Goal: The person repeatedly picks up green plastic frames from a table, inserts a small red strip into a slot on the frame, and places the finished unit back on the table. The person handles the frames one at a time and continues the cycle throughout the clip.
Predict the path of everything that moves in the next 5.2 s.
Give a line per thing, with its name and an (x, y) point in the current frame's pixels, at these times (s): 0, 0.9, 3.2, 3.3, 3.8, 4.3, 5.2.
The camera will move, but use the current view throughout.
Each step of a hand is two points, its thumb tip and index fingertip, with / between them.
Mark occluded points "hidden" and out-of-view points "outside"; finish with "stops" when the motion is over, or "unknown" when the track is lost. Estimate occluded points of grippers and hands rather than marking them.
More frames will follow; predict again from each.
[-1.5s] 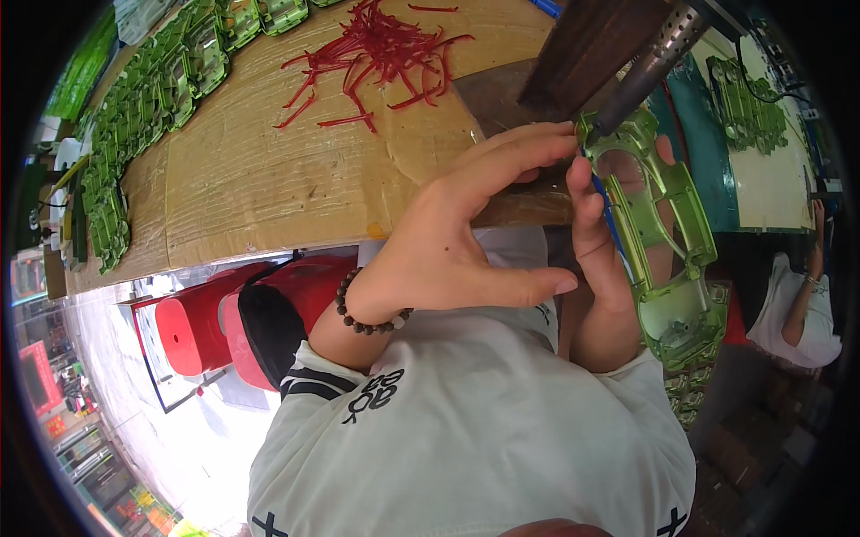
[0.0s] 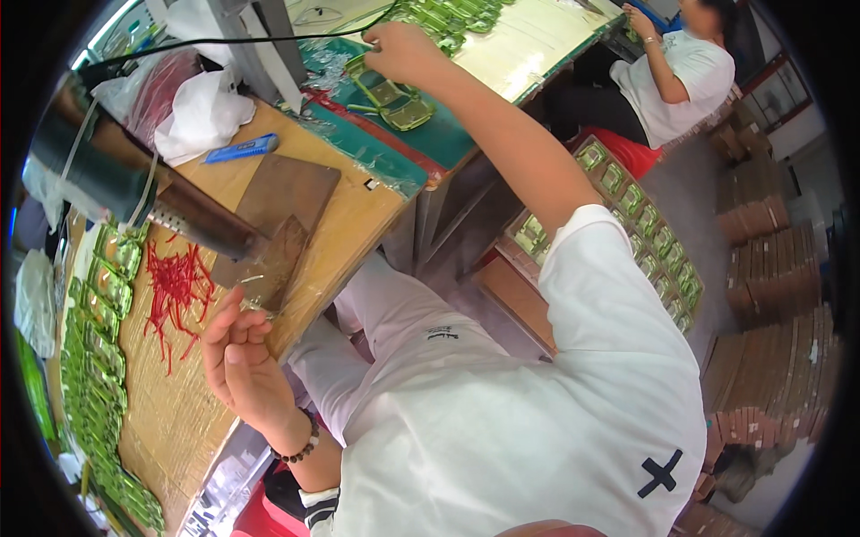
green toy car shell: hidden hidden (144, 487) (144, 487) (134, 478) (124, 444) (296, 406)
left hand: (224, 348)/(227, 304) (209, 360)/(216, 320) unknown
right hand: (369, 54)/(368, 43) (381, 71)/(372, 58) unknown

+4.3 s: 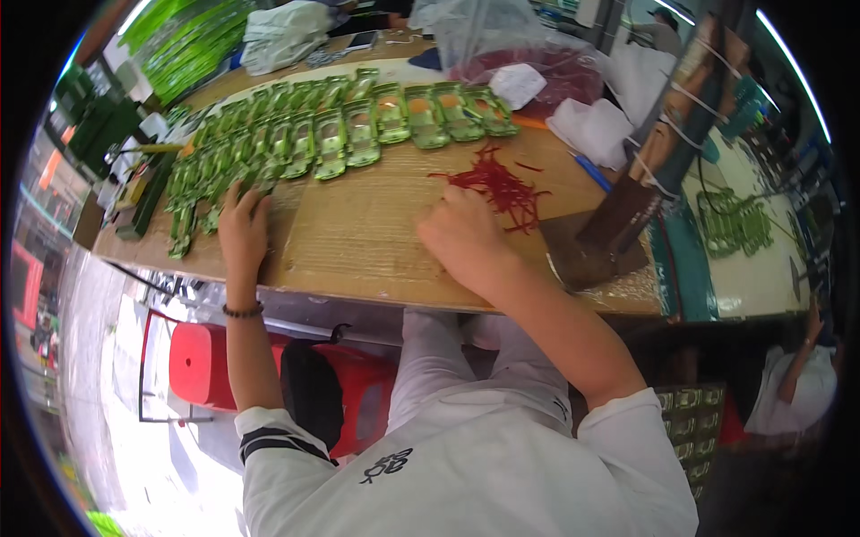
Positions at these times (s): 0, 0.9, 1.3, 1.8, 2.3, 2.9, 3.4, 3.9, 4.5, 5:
green toy car shell: (253, 185) (484, 346) (483, 343) (490, 391) (483, 397) (480, 394) (489, 388) (489, 383) (483, 385) (508, 348)
thin red plastic strip: hidden hidden (513, 330) (552, 369) (533, 383) hidden hidden hidden hidden hidden
left hand: (259, 201)/(251, 195) (489, 383)/(489, 357) (492, 380)/(490, 353) (460, 361)/(507, 385) (449, 360)/(512, 388) (449, 362)/(508, 385) (465, 349)/(517, 363) (461, 341)/(517, 368) (454, 344)/(514, 371) (513, 386)/(516, 352)
right hand: (437, 232)/(437, 229) (526, 323)/(519, 319) (512, 337)/(519, 317) (551, 392)/(555, 363) (526, 402)/(530, 378) (524, 397)/(526, 378) (534, 378)/(545, 368) (536, 369)/(540, 356) (525, 383)/(532, 354) (510, 383)/(555, 322)

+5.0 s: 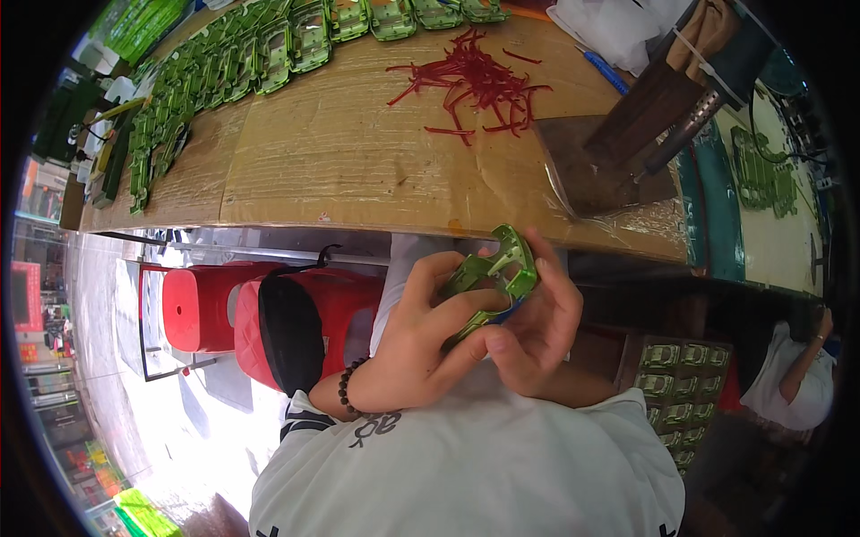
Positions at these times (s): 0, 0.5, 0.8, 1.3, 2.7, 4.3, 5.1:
green toy car shell: (489, 285) (639, 275) (660, 248) (661, 254) (670, 254) (668, 262) (664, 260)
left hand: (492, 337)/(497, 294) (556, 310)/(556, 188) (594, 218)/(585, 135) (565, 233)/(575, 151) (568, 248)/(586, 171) (585, 281)/(598, 170) (583, 260)/(582, 149)
right hand: (484, 336)/(550, 261) (656, 247)/(625, 212) (664, 207)/(635, 177) (649, 202)/(620, 184) (654, 201)/(621, 181) (684, 215)/(651, 187) (685, 215)/(656, 191)

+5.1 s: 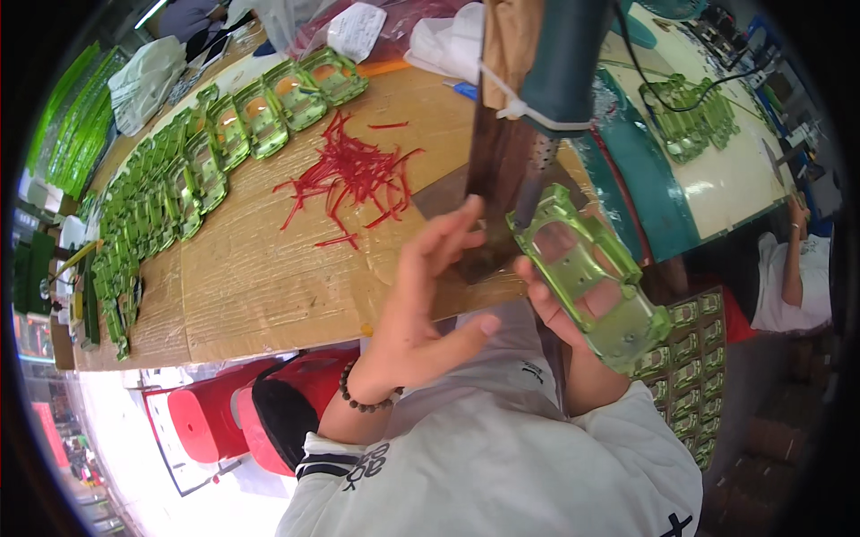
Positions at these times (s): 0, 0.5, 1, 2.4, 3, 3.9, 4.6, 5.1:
green toy car shell: (587, 278) (653, 146) (648, 119) hidden hidden hidden hidden hidden
green toy car shell: (181, 201) (181, 201) (181, 201) (177, 207) (180, 264) (325, 399) (378, 403) (386, 391)
thin red plastic strip: hidden hidden hidden (320, 247) (337, 290) (369, 360) hidden hidden
left hand: (488, 323)/(453, 216) (457, 294)/(410, 198) (454, 286)/(414, 202) (220, 226)/(200, 221) (218, 262)/(173, 253) (362, 440)/(349, 335) (416, 436)/(404, 342) (431, 417)/(409, 330)
right hand: (600, 218)/(554, 216) (654, 140)/(650, 128) (646, 113)/(662, 103) (364, 280)/(346, 264) (356, 240)/(348, 237) (384, 344)/(349, 345) (398, 399)/(428, 360) (409, 370)/(434, 332)

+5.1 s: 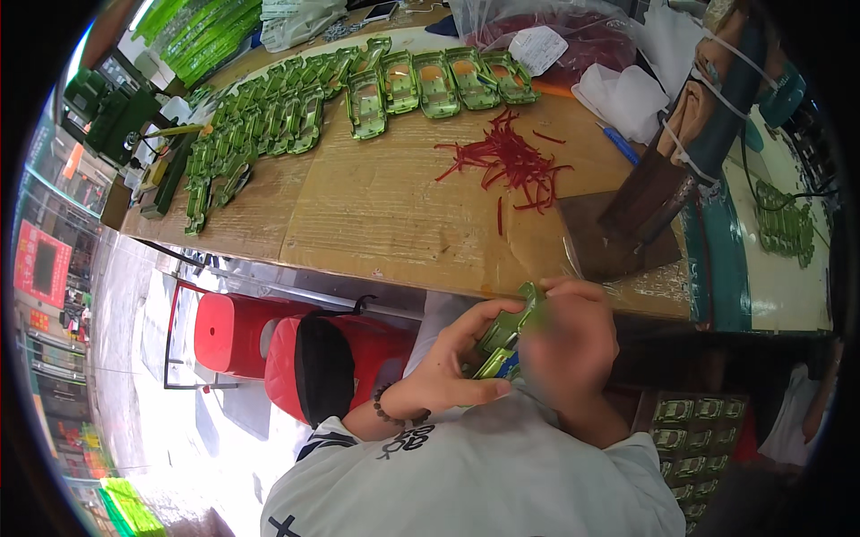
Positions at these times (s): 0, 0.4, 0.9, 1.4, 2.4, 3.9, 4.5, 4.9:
green toy car shell: (505, 336) (503, 327) (527, 342) (610, 365) (662, 311) (664, 315) (666, 312) (670, 311)
left hand: (506, 388)/(520, 305) (505, 379)/(512, 296) (522, 397)/(525, 300) (538, 394)/(569, 295) (588, 301)/(603, 233) (592, 303)/(602, 231) (590, 312)/(610, 241) (592, 316)/(616, 248)
right hand: (519, 332)/(553, 306) (516, 329)/(548, 299) (515, 388)/(563, 307) (654, 346)/(627, 299) (669, 281)/(615, 253) (672, 276)/(628, 255) (692, 273)/(653, 247) (695, 277)/(655, 243)

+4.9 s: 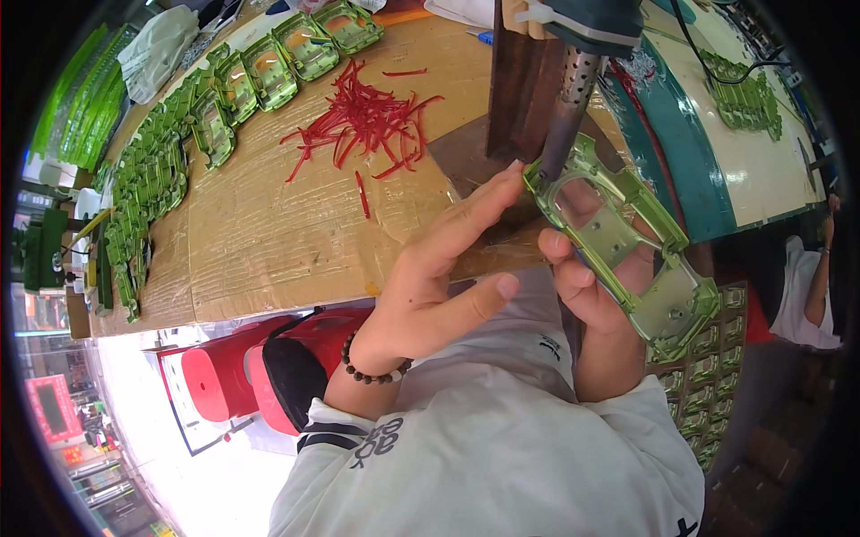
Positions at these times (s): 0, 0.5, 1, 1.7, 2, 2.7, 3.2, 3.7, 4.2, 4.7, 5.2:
green toy car shell: (621, 247) (626, 246) (613, 249) (714, 87) hidden hidden hidden hidden hidden hidden hidden
green toy car shell: (134, 267) (134, 267) (134, 267) (134, 267) (134, 267) (185, 242) (247, 215) (251, 272) (262, 276) (279, 270) (302, 368)
green toy car shell: (124, 301) (124, 301) (124, 301) (124, 301) (124, 301) (150, 264) (172, 247) (179, 244) stops
thin red plastic strip: (361, 195) (361, 195) (361, 195) (361, 195) (361, 195) (361, 195) (358, 203) (354, 211) (308, 281) (323, 273) (396, 376)
left hand: (507, 287)/(516, 186) (512, 288)/(522, 186) (496, 264)/(488, 168) (482, 238)/(483, 194) (226, 235)/(196, 217) (197, 271)/(182, 271) (286, 235)/(258, 201) (317, 294)/(242, 241) (359, 291)/(282, 216) (367, 279)/(299, 209) (359, 428)/(380, 303)
right hand: (648, 192)/(574, 161) (650, 194)/(577, 159) (640, 186)/(578, 170) (710, 81)/(713, 69) (752, 98)/(750, 88) (458, 361)/(437, 310) (383, 221)/(375, 208) (388, 223)/(380, 216) (326, 271)/(273, 261) (332, 266)/(285, 253) (400, 403)/(378, 377)

